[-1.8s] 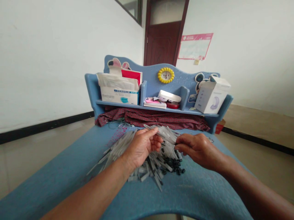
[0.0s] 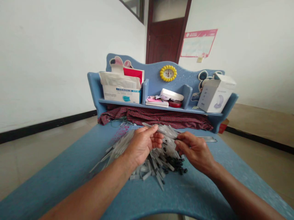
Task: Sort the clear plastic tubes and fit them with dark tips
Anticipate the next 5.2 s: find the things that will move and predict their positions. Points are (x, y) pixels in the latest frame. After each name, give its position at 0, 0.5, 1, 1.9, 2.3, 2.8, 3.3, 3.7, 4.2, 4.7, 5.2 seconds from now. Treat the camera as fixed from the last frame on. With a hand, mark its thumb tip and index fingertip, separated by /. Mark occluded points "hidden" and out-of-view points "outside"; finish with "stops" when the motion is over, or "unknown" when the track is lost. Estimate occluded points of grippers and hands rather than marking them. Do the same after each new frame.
clear plastic pen tube: (160, 131) (160, 131) (160, 131) (164, 132) (167, 133) (185, 123) (185, 125) (182, 127) (171, 133) (172, 135) (172, 137)
clear pen cap: hidden hidden hidden hidden hidden hidden hidden (165, 129) (154, 123) (155, 127) (157, 131)
left hand: (158, 128)/(159, 132) (159, 127)/(160, 132) (159, 128)/(160, 132) (164, 128)/(164, 132) (167, 131)/(166, 133) (180, 166)/(180, 171) (177, 169)/(175, 174) (166, 133)/(165, 129) (154, 124)/(151, 123) (156, 125)/(152, 125) (157, 129)/(153, 130)
right hand: (176, 143)/(177, 144) (176, 141)/(176, 149) (176, 142)/(176, 147) (178, 139)/(180, 148) (181, 143)/(179, 145) (196, 131)/(196, 135) (196, 132)/(197, 137) (193, 135)/(194, 141) (186, 141)/(187, 148) (186, 141)/(188, 151) (185, 142)/(186, 151)

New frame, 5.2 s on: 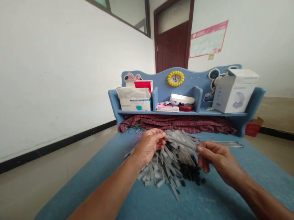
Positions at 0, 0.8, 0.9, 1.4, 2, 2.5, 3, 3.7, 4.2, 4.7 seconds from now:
clear plastic pen tube: (181, 142) (181, 146) (182, 146) (183, 145) (219, 143) (222, 145) (222, 149) stops
clear pen cap: (166, 136) (170, 140) (171, 141) (172, 138) (209, 142) (213, 145) (212, 148) stops
thin black ink refill: hidden hidden hidden hidden hidden hidden hidden hidden (182, 149) (193, 148)
clear plastic pen tube: hidden hidden hidden hidden hidden hidden hidden hidden (167, 143) (174, 148)
left hand: (167, 134)/(164, 135) (171, 139)/(170, 140) (172, 139)/(170, 140) (174, 137)/(171, 140) (177, 139)/(178, 139) (175, 139)/(175, 139) (174, 137)/(173, 139) (172, 137)/(172, 139) (167, 145)/(170, 147) (168, 156)/(175, 157)
right hand: (197, 148)/(200, 157) (192, 155)/(192, 160) (192, 155)/(192, 160) (191, 153)/(191, 159) (231, 146)/(230, 147) (237, 146)/(231, 149) (194, 152)/(197, 160) (192, 157)/(197, 165) (196, 153)/(203, 163) (209, 148)/(216, 161)

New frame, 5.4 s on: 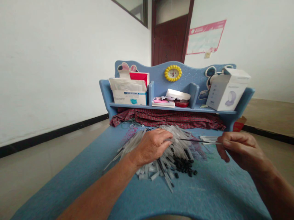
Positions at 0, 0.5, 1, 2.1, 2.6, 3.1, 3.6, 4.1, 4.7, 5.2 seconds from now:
thin black ink refill: (194, 141) (196, 143) (203, 150) (178, 142) hidden hidden hidden hidden hidden hidden
clear plastic pen tube: (170, 141) (172, 142) (175, 144) (173, 142) (170, 135) (172, 137) (177, 140) (178, 143) (179, 149) (181, 151)
small black tip: hidden hidden hidden hidden hidden (186, 150) (185, 137) (186, 140) (186, 148) (187, 150)
left hand: (171, 143)/(172, 141) (173, 144)/(175, 144) (175, 145)/(179, 145) (176, 144)/(180, 145) (172, 138)/(175, 137) (174, 141)/(176, 140) (177, 144)/(181, 144) (180, 148)/(183, 148) (182, 155)/(184, 155) (180, 157)/(183, 158)
right hand: (221, 143)/(227, 154) (222, 144)/(229, 159) (233, 158)/(245, 174) (179, 144)/(192, 157) (178, 175)/(182, 178) (185, 153)/(185, 155) (186, 139)/(184, 138) (187, 141)/(185, 138) (188, 152)/(185, 151) (188, 153)/(186, 153)

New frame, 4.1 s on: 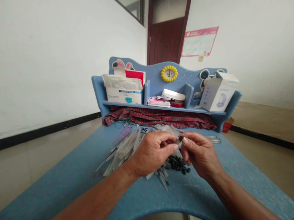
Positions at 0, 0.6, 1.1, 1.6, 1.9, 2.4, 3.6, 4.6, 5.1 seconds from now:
clear plastic pen tube: (174, 142) (174, 148) (176, 150) (176, 149) (176, 151) (175, 152) (176, 152) (174, 144) (174, 150)
small black tip: (181, 139) (182, 147) (182, 149) (182, 147) (183, 149) hidden hidden hidden hidden
left hand: (176, 147)/(179, 147) (177, 154)/(179, 154) (176, 156)/(178, 157) (175, 156)/(177, 158) (176, 157)/(178, 159) (175, 160)/(178, 157) (174, 160)/(170, 160) (168, 148)/(167, 152) (172, 155)/(171, 158)
right hand: (182, 140)/(180, 138) (184, 151)/(180, 150) (183, 151)/(181, 152) (183, 148)/(187, 161) (183, 151)/(185, 162) (180, 151)/(188, 167) (182, 144)/(190, 163) (185, 137)/(183, 155) (182, 145)/(180, 154)

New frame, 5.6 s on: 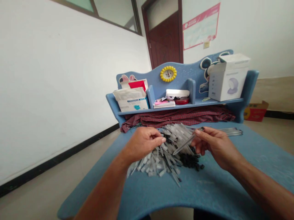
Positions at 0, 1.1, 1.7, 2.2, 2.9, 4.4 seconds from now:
clear plastic pen tube: (186, 144) (187, 149) (186, 150) (182, 151) (184, 151) (180, 154)
small black tip: (202, 129) (201, 133) (200, 134) (202, 137) (205, 138) hidden
clear pen cap: hidden hidden (156, 167) (160, 165) (164, 161) (169, 159)
left hand: (165, 141)/(163, 145) (154, 171)/(152, 167) (154, 168)/(153, 169) (160, 166)/(162, 167) (165, 165)/(165, 167) (168, 161)/(165, 168)
right hand: (194, 132)/(197, 140) (192, 136)/(194, 143) (191, 139)/(191, 143) (192, 143)/(189, 143) (191, 145)/(191, 144) (183, 152)/(180, 149)

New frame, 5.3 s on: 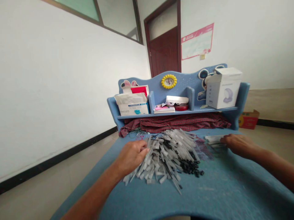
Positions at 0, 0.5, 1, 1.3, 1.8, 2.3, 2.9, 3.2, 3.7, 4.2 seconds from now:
clear plastic pen tube: hidden hidden (148, 142) (148, 141) (148, 141) (149, 134) (151, 132) (152, 134) (152, 135) (154, 138)
thin black ink refill: hidden hidden hidden hidden hidden (164, 126) (170, 121) (170, 122) (170, 122) (169, 125)
left hand: (147, 149)/(147, 154) (149, 143)/(149, 146) (146, 143)/(146, 146) (147, 144)/(145, 148) (151, 144)/(147, 149) (148, 139)/(147, 144) (148, 139)/(148, 142) (148, 140)/(148, 143) (148, 140)/(149, 144) (150, 142)/(151, 145)
right hand: (231, 143)/(225, 146) (223, 142)/(219, 145) unknown

